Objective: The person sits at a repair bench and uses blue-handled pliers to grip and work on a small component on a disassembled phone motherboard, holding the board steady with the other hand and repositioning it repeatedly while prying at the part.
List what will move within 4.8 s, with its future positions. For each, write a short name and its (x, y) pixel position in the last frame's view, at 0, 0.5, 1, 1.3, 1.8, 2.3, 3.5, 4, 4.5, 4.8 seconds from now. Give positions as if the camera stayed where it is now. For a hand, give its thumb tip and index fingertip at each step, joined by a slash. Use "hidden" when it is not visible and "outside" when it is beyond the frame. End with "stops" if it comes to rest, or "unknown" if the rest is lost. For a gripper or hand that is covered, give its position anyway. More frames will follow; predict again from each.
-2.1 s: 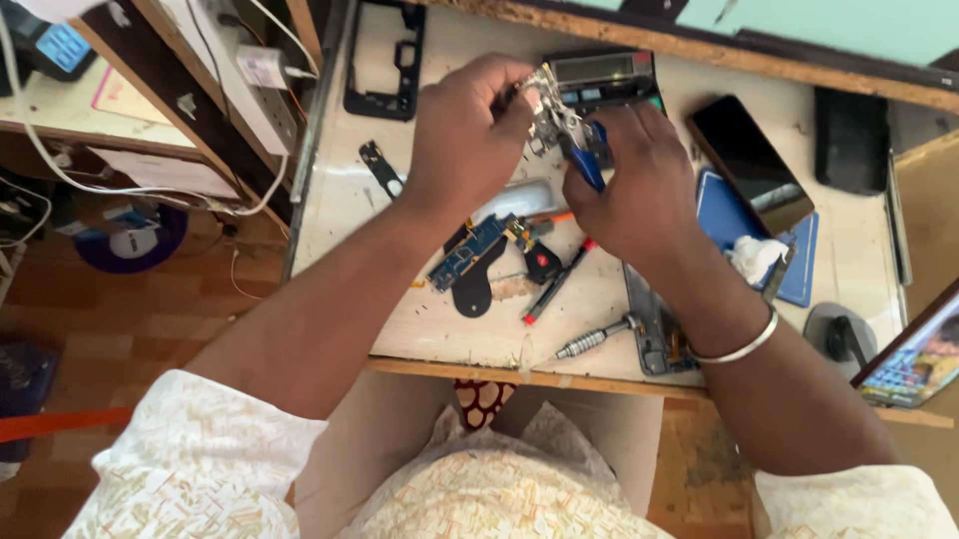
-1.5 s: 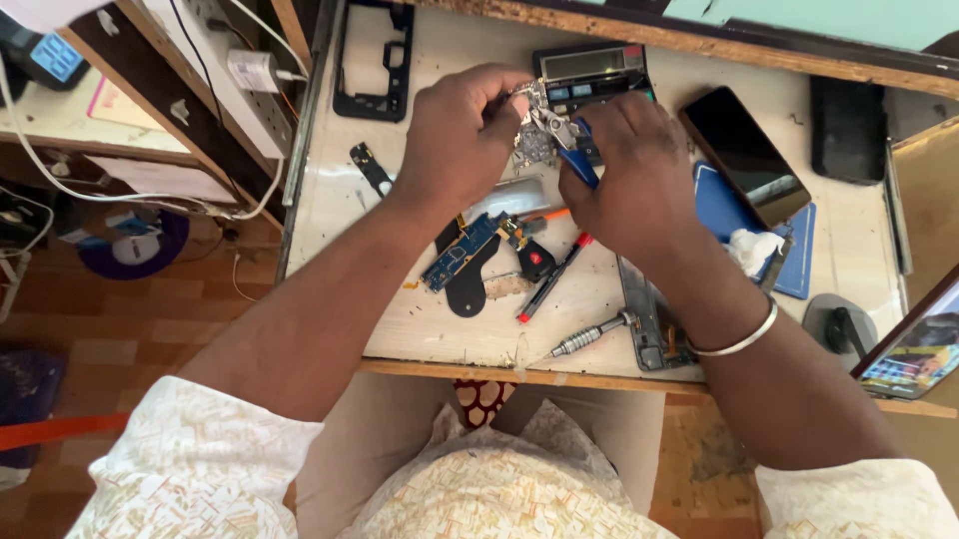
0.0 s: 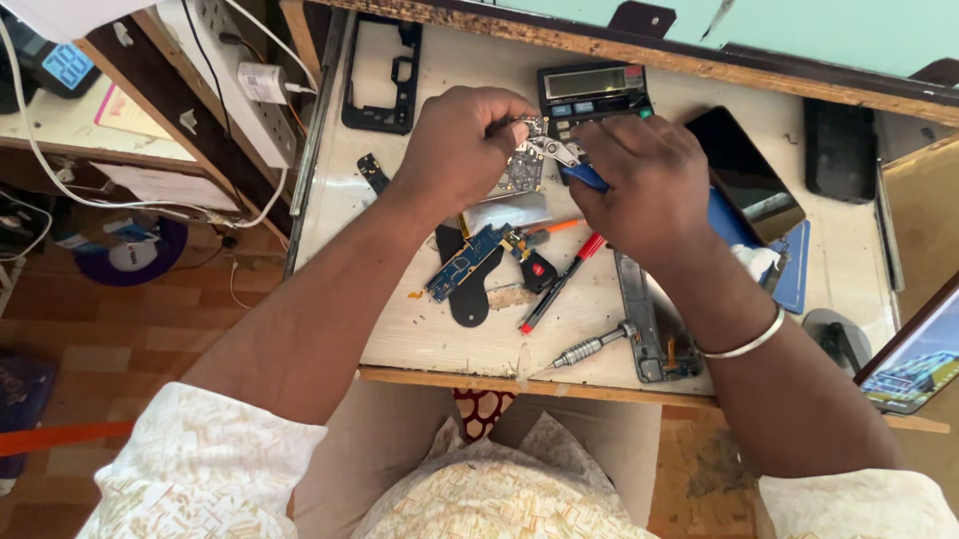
grey phone motherboard: (521, 157) (537, 141) (538, 138) (539, 130) (546, 126) (543, 125) (542, 131) (540, 138) (536, 142) (540, 136)
left hand: (524, 126)/(532, 111) (534, 139)/(540, 96) (532, 135)/(541, 97) (532, 128)/(542, 91) (539, 129)/(545, 87) (539, 126)/(547, 82) (540, 130)/(541, 99) (537, 136)/(544, 118) (534, 141)/(538, 124) (534, 134)/(535, 120)
right hand: (581, 174)/(578, 129) (575, 174)/(582, 129) (578, 173)/(589, 134) (577, 172)/(593, 129) (568, 164)/(595, 125) (582, 173)/(602, 142) (567, 181)/(597, 161) (561, 186)/(593, 156) (560, 199)/(593, 171) (561, 193)/(593, 162)

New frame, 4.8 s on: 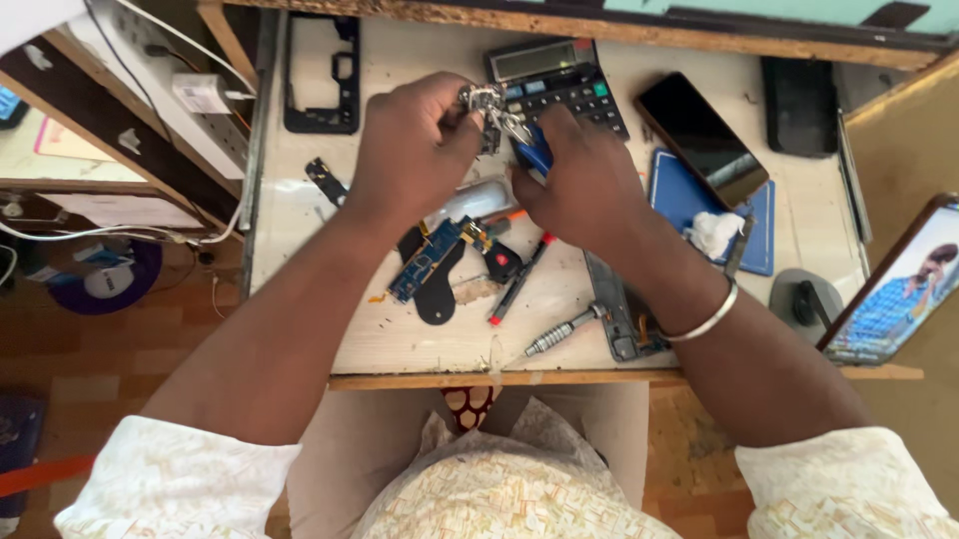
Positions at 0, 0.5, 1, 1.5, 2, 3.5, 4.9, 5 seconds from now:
blue-handled pliers: (529, 144) (522, 148) (514, 147) (525, 142) (542, 139) (519, 151) (581, 94) (587, 91)
grey phone motherboard: (484, 115) (480, 108) (474, 108) (481, 109) (495, 115) (468, 109) (510, 116) (516, 110)
left hand: (478, 114)/(477, 99) (473, 111)/(475, 97) (469, 108)/(467, 105) (489, 101)/(498, 93) (491, 117)/(509, 64) (511, 117)/(451, 111) (485, 125)/(500, 118) (473, 111)/(486, 78)
right hand: (516, 173)/(543, 137) (501, 194)/(537, 155) (502, 188)/(531, 153) (508, 161)/(542, 138) (530, 160)/(546, 125) (529, 161)/(539, 132) (541, 130)/(552, 103) (541, 127)/(555, 99)

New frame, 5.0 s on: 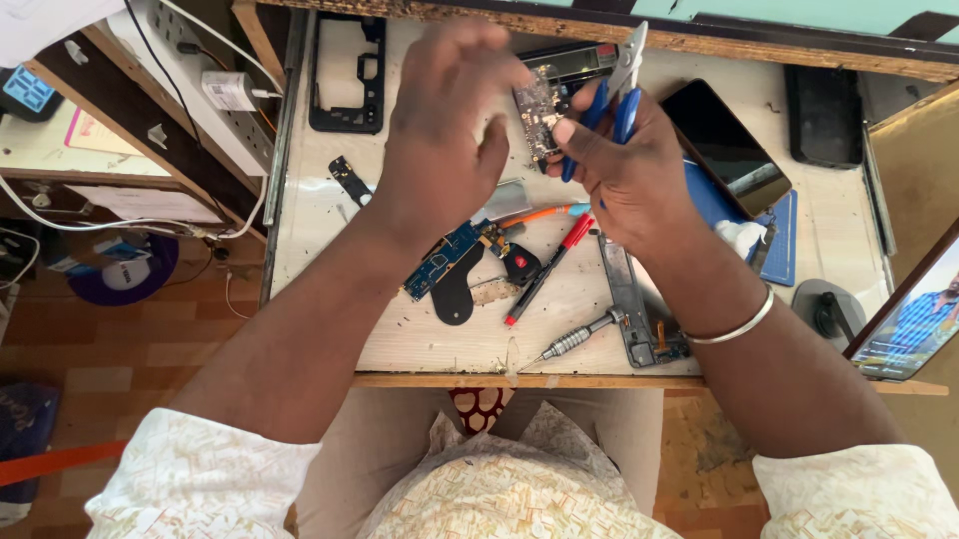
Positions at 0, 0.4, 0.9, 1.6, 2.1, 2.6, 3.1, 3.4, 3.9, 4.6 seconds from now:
blue-handled pliers: (613, 96) (605, 103) (565, 138) (555, 140) (555, 142) (554, 138) (557, 146) (557, 150) (557, 174) (541, 170)
grey phone motherboard: (541, 114) (515, 98) (483, 67) (496, 77) (496, 79) (499, 80) (498, 93) (497, 100) (503, 137) (492, 140)
left hand: (499, 113)/(516, 80) (515, 104)/(510, 104) (480, 71)/(475, 80) (503, 94)/(496, 94) (501, 95)/(493, 93) (502, 95)/(496, 91) (501, 104)/(492, 109) (503, 108)/(497, 103) (504, 118)/(509, 101) (497, 109)/(496, 111)
right hand: (565, 131)/(580, 104) (553, 135)/(576, 103) (562, 158)/(571, 102) (554, 164)/(562, 105) (554, 164)/(567, 111) (553, 161)/(562, 98) (555, 165)/(564, 121) (556, 166)/(564, 133) (539, 189)/(553, 172) (535, 183)/(543, 150)

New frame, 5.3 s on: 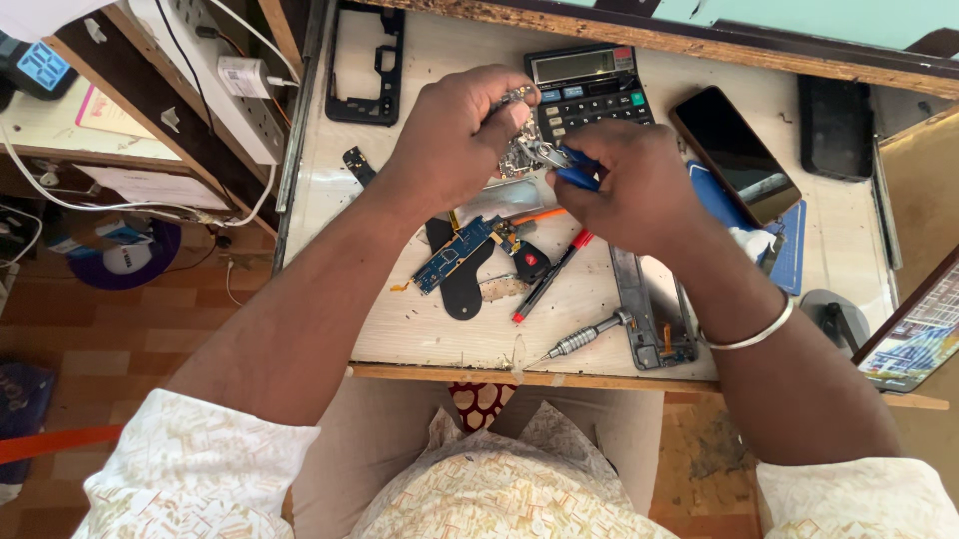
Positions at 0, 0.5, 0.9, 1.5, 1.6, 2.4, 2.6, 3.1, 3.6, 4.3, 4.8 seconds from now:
blue-handled pliers: (574, 168) (587, 172) (562, 160) (564, 160) (559, 161) (562, 152) (560, 150) (558, 154) (565, 159) (566, 147) (578, 157)
grey phone motherboard: (521, 138) (528, 147) (515, 124) (516, 116) (514, 115) (520, 116) (515, 114) (515, 118) (518, 118) (514, 107) (528, 113)
left hand: (524, 110)/(533, 96) (534, 124)/(544, 107) (516, 100)/(519, 84) (514, 93)/(514, 82) (508, 87)/(512, 75) (519, 91)/(522, 88) (513, 87)/(518, 88) (511, 90)/(510, 93) (518, 95)/(515, 88) (514, 89)/(507, 87) (523, 92)/(519, 84)
right hand: (554, 180)/(564, 152) (565, 191)/(577, 172) (545, 179)/(560, 147) (536, 172)/(563, 152) (532, 169)/(563, 147) (535, 165)/(559, 141) (533, 164)/(565, 135) (544, 177)/(560, 129) (544, 176)/(558, 135) (558, 164)/(569, 119) (556, 177)/(568, 153)

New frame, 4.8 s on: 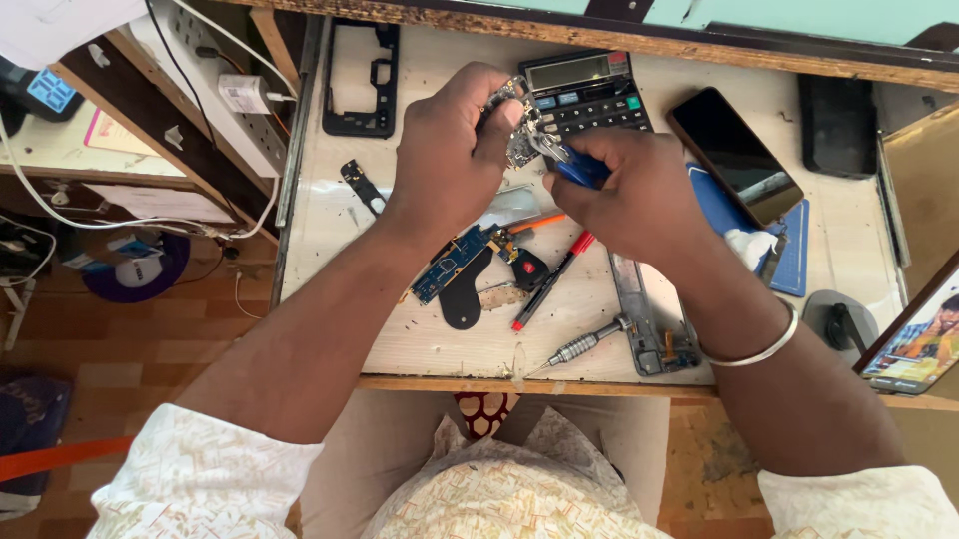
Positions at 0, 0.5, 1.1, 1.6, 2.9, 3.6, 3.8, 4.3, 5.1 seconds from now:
left hand: (517, 102)/(512, 94) (518, 102)/(515, 86) (521, 97)/(528, 85) (515, 91)/(515, 82) (515, 104)/(507, 109) (530, 117)/(540, 124) (531, 115)/(542, 120) (528, 107)/(545, 111) (517, 107)/(528, 114)
right hand: (552, 185)/(564, 161) (553, 186)/(559, 179) (558, 185)/(551, 175) (549, 180)/(548, 173) (554, 173)/(564, 134) (558, 180)/(572, 157) (558, 180)/(570, 164) (554, 176)/(548, 160) (543, 172)/(563, 141)

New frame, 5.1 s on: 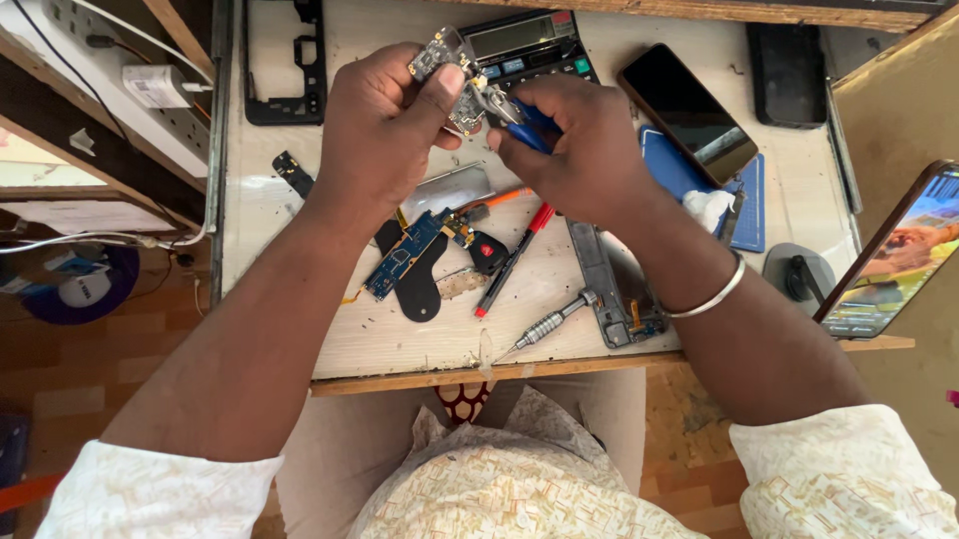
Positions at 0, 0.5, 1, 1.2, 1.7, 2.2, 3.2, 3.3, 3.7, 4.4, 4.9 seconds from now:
grey phone motherboard: (456, 79) (451, 83) (454, 76) (457, 79) (458, 82) (457, 74) (452, 90) (450, 91) (446, 95) (452, 105) (442, 112)
left hand: (454, 71)/(468, 78) (462, 77)/(469, 86) (460, 74)/(471, 83) (456, 80)/(470, 90) (457, 83)/(471, 91) (461, 87)/(470, 94) (446, 72)/(454, 83) (449, 69)/(454, 84) (456, 86)/(457, 91) (445, 80)/(450, 96) (451, 95)/(449, 112)
right hand: (492, 141)/(510, 106) (489, 144)/(504, 105) (487, 143)/(506, 118) (490, 144)/(504, 120) (493, 149)/(501, 135) (490, 138)/(504, 100) (503, 126)/(513, 75) (495, 126)/(508, 74) (493, 157)/(500, 120) (496, 143)/(502, 86) (488, 170)/(496, 105)

